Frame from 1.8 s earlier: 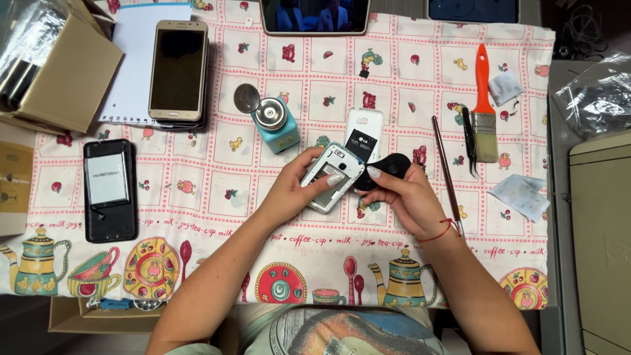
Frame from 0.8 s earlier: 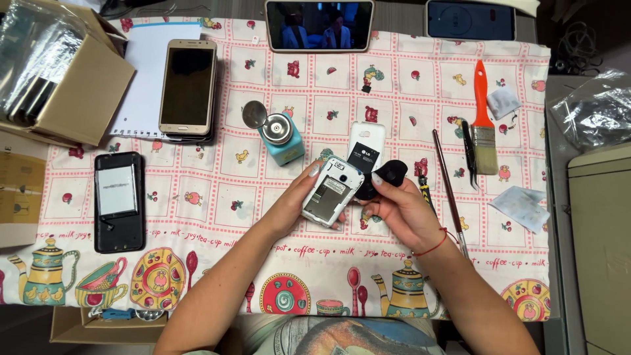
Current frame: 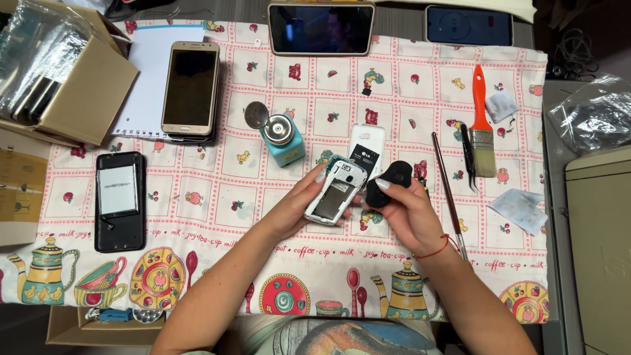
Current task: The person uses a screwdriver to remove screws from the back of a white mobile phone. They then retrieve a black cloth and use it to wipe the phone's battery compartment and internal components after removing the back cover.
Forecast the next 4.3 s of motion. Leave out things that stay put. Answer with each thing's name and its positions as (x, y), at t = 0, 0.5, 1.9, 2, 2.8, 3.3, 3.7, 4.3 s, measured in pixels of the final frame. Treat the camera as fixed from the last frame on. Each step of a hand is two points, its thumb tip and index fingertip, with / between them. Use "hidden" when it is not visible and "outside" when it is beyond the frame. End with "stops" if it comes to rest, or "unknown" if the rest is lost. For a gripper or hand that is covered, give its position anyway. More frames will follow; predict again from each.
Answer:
white plastic phone midframe: (336, 191) (331, 185) (356, 219) (356, 219) (365, 211) (366, 213) (366, 210) (412, 185)
flat black pry tool: (388, 183) (393, 174) hidden hidden hidden hidden hidden (449, 166)
left hand: (323, 179)/(345, 166) (318, 173)/(341, 164) (353, 222)/(358, 190) (354, 225)/(360, 191) (331, 172)/(346, 172) (323, 172)/(352, 180) (322, 172)/(348, 178) (323, 173)/(344, 163)
right hand: (382, 185)/(379, 180) (396, 175)/(387, 171) (358, 213)/(361, 184) (358, 213)/(363, 188) (381, 189)/(373, 174) (384, 183)/(375, 173) (384, 187)/(375, 176) (432, 156)/(427, 146)

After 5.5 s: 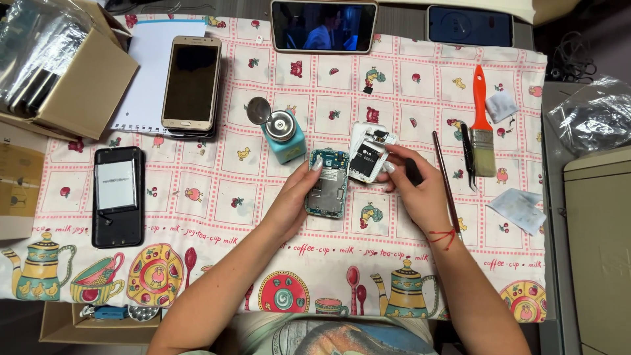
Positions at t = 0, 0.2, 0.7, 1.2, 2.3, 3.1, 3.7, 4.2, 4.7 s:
flat black pry tool: (411, 171) (408, 175) (404, 178) (403, 180) (403, 179) (403, 179) (441, 165) stops
left hand: (317, 164)/(330, 155) (318, 164)/(330, 156) (319, 164)/(333, 157) (319, 165)/(332, 157) (319, 164)/(331, 156) (320, 165)/(332, 158) (318, 171)/(331, 166) stops
right hand: (388, 165)/(386, 146) (386, 169)/(384, 157) (383, 171)/(380, 163) (385, 172)/(381, 166) (385, 170)/(381, 165) (384, 171)/(380, 166) (428, 150)/(436, 144) (426, 150)/(437, 149) (443, 141)/(432, 145)

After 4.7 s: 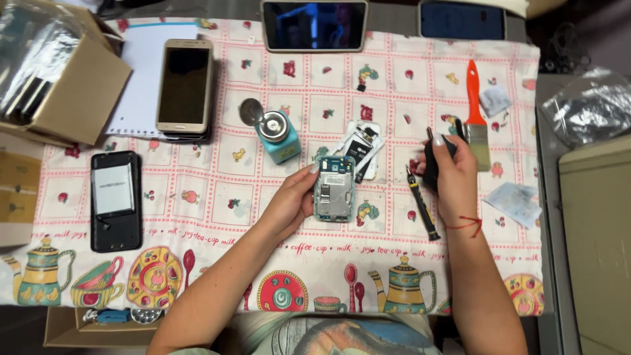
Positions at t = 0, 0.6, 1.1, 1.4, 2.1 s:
phone body with teal circuit board: (334, 189) (335, 190) (337, 211) (338, 215) (340, 220)
flat black pry tool: (437, 160) (419, 133) stops
thin brown-handled brush: (444, 193) (444, 193) (444, 193) (444, 193) (456, 173)
left hand: (313, 174)/(327, 167) (328, 182)/(337, 169) (340, 205)/(348, 194) (340, 211)/(346, 196) (343, 215)/(344, 211)
right hand: (438, 138)/(428, 142) (438, 142)/(452, 124) (473, 138)/(481, 134) (449, 166)/(453, 167) (470, 150)/(474, 153)

